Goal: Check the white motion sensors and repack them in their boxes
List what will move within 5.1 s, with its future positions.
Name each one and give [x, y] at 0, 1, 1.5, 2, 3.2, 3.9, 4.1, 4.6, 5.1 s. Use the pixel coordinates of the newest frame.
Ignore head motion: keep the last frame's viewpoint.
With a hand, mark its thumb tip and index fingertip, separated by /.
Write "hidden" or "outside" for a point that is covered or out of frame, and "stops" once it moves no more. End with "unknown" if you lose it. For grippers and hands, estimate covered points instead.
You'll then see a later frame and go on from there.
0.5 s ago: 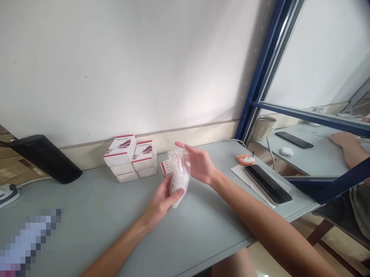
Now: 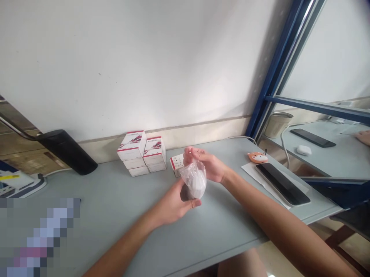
white motion sensor in clear plastic bag: [195, 183] [195, 184] [181, 178] [179, 177] [176, 174] [172, 169] [167, 165] [171, 160] [178, 175]
left hand: [202, 200]/[197, 180] [192, 198]/[190, 179] [195, 186]/[190, 171] [192, 190]/[186, 162] [188, 179]/[181, 163] [171, 162]/[179, 163] [163, 157]/[173, 153] [169, 163]/[168, 150] [175, 177]/[181, 162]
right hand: [191, 150]/[191, 159] [209, 136]/[203, 134] [180, 168]/[173, 151] [178, 182]/[173, 161] [178, 159]/[179, 161] [204, 142]/[200, 137] [181, 160]/[178, 152] [189, 148]/[186, 151] [181, 160]/[182, 162]

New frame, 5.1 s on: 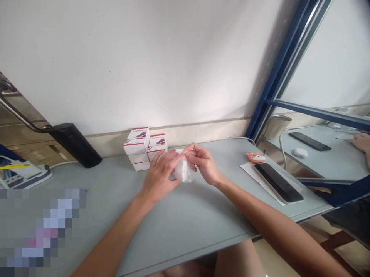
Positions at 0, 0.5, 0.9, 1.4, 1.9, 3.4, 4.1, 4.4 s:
white motion sensor in clear plastic bag: [182, 169] [177, 163] [180, 164] [179, 162] [181, 157] [189, 153] [208, 146] [196, 142]
white and red sensor box: [182, 155] [182, 155] [182, 155] [182, 155] [182, 155] [182, 155] [198, 152] [190, 148]
left hand: [178, 172]/[185, 157] [174, 172]/[178, 155] [183, 176]/[177, 153] [175, 157]/[171, 160] [168, 156]/[180, 151] [164, 153]/[171, 155] [198, 162]/[197, 150] [194, 154]/[184, 141]
right hand: [186, 155]/[186, 157] [180, 158]/[179, 150] [187, 150]/[189, 155] [191, 150]/[192, 158] [189, 152]/[192, 155] [184, 163]/[187, 138] [202, 150]/[211, 137] [197, 145]/[196, 139]

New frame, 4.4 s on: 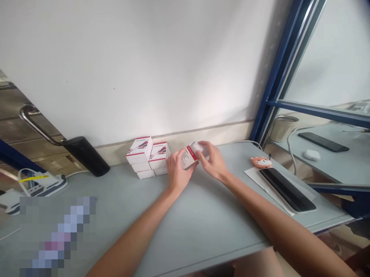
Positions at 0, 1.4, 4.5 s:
white and red sensor box: [187, 158] [182, 163] [224, 132]
white and red sensor box: [139, 150] [139, 150] [208, 136]
white and red sensor box: [142, 165] [142, 165] [213, 148]
white and red sensor box: [145, 174] [145, 174] [216, 158]
white and red sensor box: [159, 154] [159, 154] [225, 144]
white and red sensor box: [161, 170] [161, 170] [224, 154]
left hand: [195, 161]/[185, 149] [188, 160]/[180, 153] [214, 140]/[202, 133]
right hand: [197, 152]/[196, 146] [180, 175]/[180, 154] [234, 137]/[228, 138]

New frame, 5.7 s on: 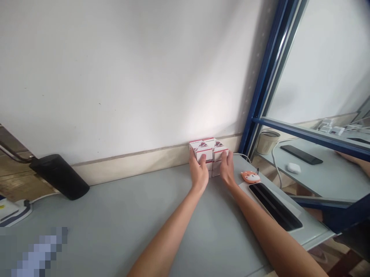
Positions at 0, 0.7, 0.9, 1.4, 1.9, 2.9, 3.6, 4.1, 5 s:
white and red sensor box: hidden [165, 181] [167, 188] [172, 194] [165, 192] [167, 186] stops
right hand: [225, 152]/[222, 151] [176, 186]/[182, 169] [173, 194]/[180, 179] [180, 188]/[178, 180] [186, 183]/[181, 176] [187, 184]/[175, 178] [188, 191]/[179, 196] [184, 189]/[178, 190] [183, 180]/[183, 178]

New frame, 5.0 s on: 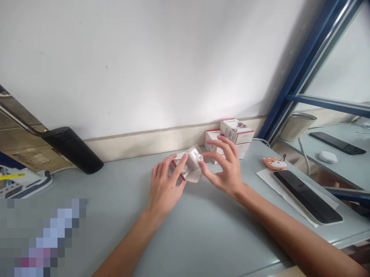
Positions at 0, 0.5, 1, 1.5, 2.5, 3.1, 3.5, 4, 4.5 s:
white and red sensor box: [186, 165] [186, 170] [183, 171] [180, 170] [181, 167] [182, 166] [183, 167] [183, 164] [162, 164]
white motion sensor: [191, 165] [189, 172] hidden hidden [186, 167] [185, 167] [188, 169] [193, 161] [198, 156]
left hand: [180, 173]/[188, 156] [182, 175]/[190, 161] [183, 174]/[187, 156] [181, 175]/[189, 158] [180, 173]/[185, 155] [178, 174]/[184, 155] [179, 174]/[187, 157] [185, 172]/[187, 155] [170, 170]/[178, 153]
right hand: [203, 159]/[203, 157] [224, 143]/[226, 140] [199, 178]/[189, 177] [191, 179]/[187, 181] [211, 151]/[209, 148] [224, 142]/[219, 139] [199, 167]/[193, 169] [203, 161]/[200, 164] [212, 147]/[210, 149]

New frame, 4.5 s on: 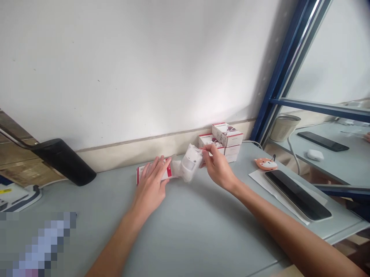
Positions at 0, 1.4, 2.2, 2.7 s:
white motion sensor: [190, 162] [182, 181] [187, 184] [190, 185]
clear plastic bag: [190, 164] [193, 151] [190, 160] [194, 161]
left hand: [163, 177]/[170, 159] [175, 177]/[183, 173] [179, 179]/[187, 173] [182, 179]/[191, 175]
right hand: [202, 152]/[202, 154] [203, 163]/[192, 149] [193, 160]/[186, 171] [212, 141]/[206, 154]

